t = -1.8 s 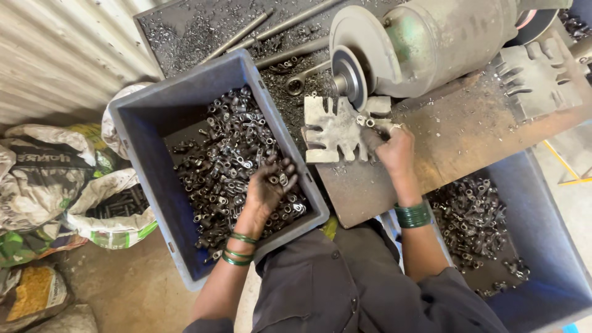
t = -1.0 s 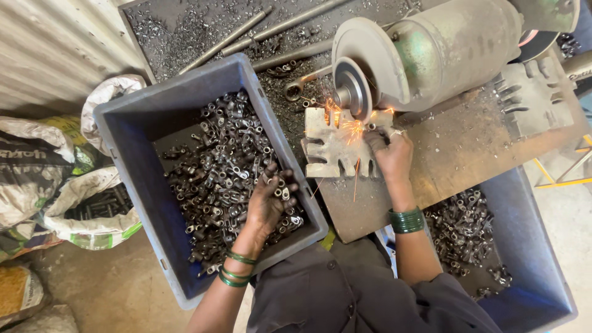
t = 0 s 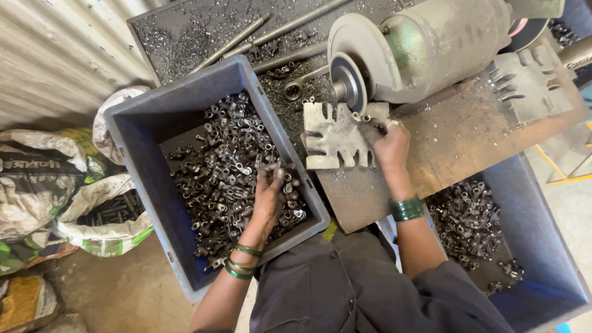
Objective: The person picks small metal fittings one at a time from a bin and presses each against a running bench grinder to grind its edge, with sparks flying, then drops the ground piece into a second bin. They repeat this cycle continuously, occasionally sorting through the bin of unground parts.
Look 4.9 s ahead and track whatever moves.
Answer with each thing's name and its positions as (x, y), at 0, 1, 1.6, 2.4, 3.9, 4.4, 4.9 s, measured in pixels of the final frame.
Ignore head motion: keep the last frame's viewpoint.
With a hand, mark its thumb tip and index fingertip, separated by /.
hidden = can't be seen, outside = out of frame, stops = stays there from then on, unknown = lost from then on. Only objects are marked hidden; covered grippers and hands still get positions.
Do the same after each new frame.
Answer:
small metal fitting: (280, 176) (281, 169) (296, 177) (299, 188) (361, 107) (378, 124) hidden
left hand: (280, 171)/(279, 165) (286, 174)/(285, 163) (301, 187)/(291, 171) (301, 194)/(301, 178) (282, 167)/(271, 145) (279, 163)/(268, 147) (285, 166)/(277, 152)
right hand: (363, 127)/(370, 122) (494, 182)/(494, 173) (316, 185)/(319, 175) (305, 193)/(306, 184) (364, 114)/(370, 108) (376, 134)/(385, 132) (509, 174)/(508, 165)

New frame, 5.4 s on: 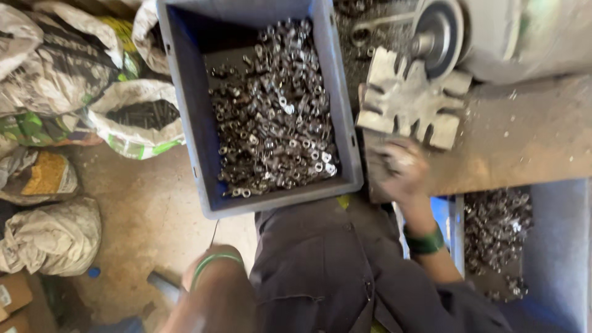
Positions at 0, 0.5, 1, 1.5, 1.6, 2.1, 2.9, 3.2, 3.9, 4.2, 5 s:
handful of metal fittings: hidden hidden hidden hidden hidden (289, 30) (286, 36) (267, 37) hidden hidden hidden
handful of metal fittings: hidden hidden hidden hidden hidden hidden hidden hidden (297, 25) (299, 24) (311, 37)
left hand: (280, 234)/(277, 233) (211, 240)/(206, 242) unknown
right hand: (374, 155)/(378, 151) (312, 164)/(314, 157) (315, 164)/(317, 159) (316, 166)/(316, 158) (315, 167)/(316, 159) (314, 164)/(315, 156) (315, 162)/(316, 152) (314, 160)/(316, 152) (316, 161)/(318, 152) (315, 161)/(317, 151) (319, 157)/(320, 148)

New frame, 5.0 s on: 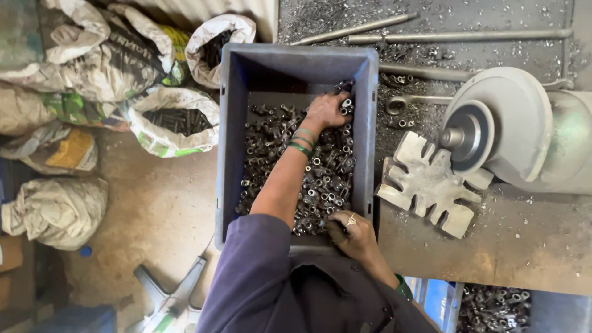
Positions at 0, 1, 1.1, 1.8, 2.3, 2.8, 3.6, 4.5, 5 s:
handful of metal fittings: (345, 104) (328, 177) (323, 192) hidden hidden hidden hidden hidden hidden
small metal fitting: hidden hidden hidden hidden hidden hidden hidden (310, 196) (320, 206)
left hand: (351, 118)/(350, 91) (322, 181)/(341, 164) (311, 196)/(339, 180) (349, 98)/(342, 75) (330, 133)/(326, 105) (324, 132)/(320, 112) (319, 136)/(331, 106) (303, 209)/(317, 200) (320, 212)/(333, 204)
right hand: (329, 224)/(331, 217) (326, 229)/(330, 224) (326, 230)/(329, 224) (328, 229)/(330, 222) (327, 228)/(329, 221) (326, 228)/(328, 220) (329, 221)/(332, 216) (321, 232)/(317, 217) (323, 226)/(325, 220)

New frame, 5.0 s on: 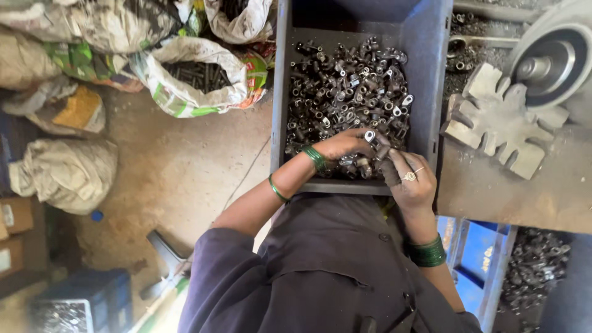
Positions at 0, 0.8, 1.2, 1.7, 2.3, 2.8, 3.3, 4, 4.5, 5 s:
small metal fitting: (376, 142) (515, 135) (524, 134) (533, 123) (532, 117) (520, 126) (523, 125) hidden hidden hidden
small metal fitting: hidden (384, 89) (393, 115) (404, 102) (415, 98) (409, 95) (398, 79) hidden hidden hidden
left hand: (371, 151)/(385, 144) (393, 109)/(410, 84) (392, 127)/(404, 112) (412, 115)/(416, 108) (409, 113)/(424, 85) (411, 107)/(422, 88) (406, 88)/(412, 70) (439, 220)/(457, 206) (433, 329)/(454, 330) (400, 132)/(397, 120)
right hand: (384, 159)/(391, 150) (515, 146)/(523, 143) (519, 142)/(530, 138) (526, 133)/(539, 128) (528, 125)/(540, 121) (513, 139)/(530, 136) (519, 135)/(530, 136) outside (434, 174)/(438, 168) (428, 179)/(431, 173)

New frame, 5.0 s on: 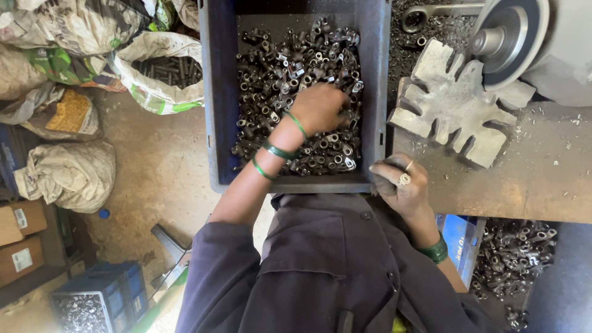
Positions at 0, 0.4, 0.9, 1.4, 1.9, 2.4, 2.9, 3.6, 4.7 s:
small metal fitting: hidden (349, 115) (355, 156) (343, 169) (348, 160) (482, 120) (482, 101) (481, 94) (491, 116)
small metal fitting: hidden hidden hidden hidden hidden (329, 139) (345, 162) (348, 162) (345, 157)
left hand: (348, 122)/(346, 108) (355, 128)/(351, 118) (350, 150)/(339, 148) (323, 273)/(343, 246) (328, 155)/(328, 137) (336, 148)/(327, 138) (343, 165)/(336, 155) stops
right hand: (373, 171)/(374, 166) (375, 159)/(381, 151) (354, 170)/(364, 149) (348, 180)/(352, 162) (351, 173)/(354, 154) (478, 128)/(491, 117) (475, 114)/(489, 109) (477, 108)/(491, 103) (471, 124)/(486, 129)

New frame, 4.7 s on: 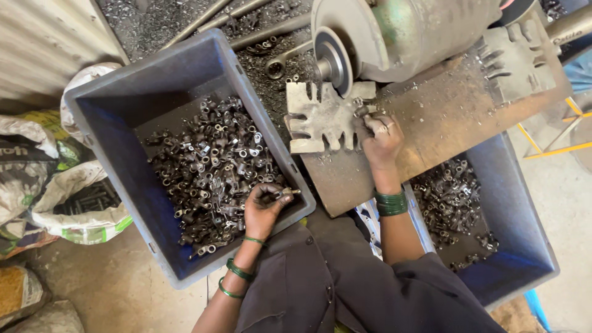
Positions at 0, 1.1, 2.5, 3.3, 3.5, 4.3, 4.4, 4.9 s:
small metal fitting: (286, 192) (271, 192) (354, 102) (346, 103) (345, 103) (343, 112) (343, 107) hidden
small metal fitting: hidden hidden hidden hidden hidden (242, 153) (242, 155) (261, 165)
left hand: (287, 198)/(277, 193) (250, 185)/(245, 191) (279, 194)/(274, 171) (256, 176)/(252, 158) (257, 175)/(252, 157) (244, 161)/(240, 153) (241, 159)/(239, 151) (247, 157)/(252, 149)
right hand: (357, 122)/(367, 121) (274, 200)/(278, 188) (350, 113)/(360, 107) (349, 111)/(359, 103) (348, 112)/(359, 103) (348, 122)/(357, 115) (347, 118)/(354, 110) (400, 130)/(399, 117)

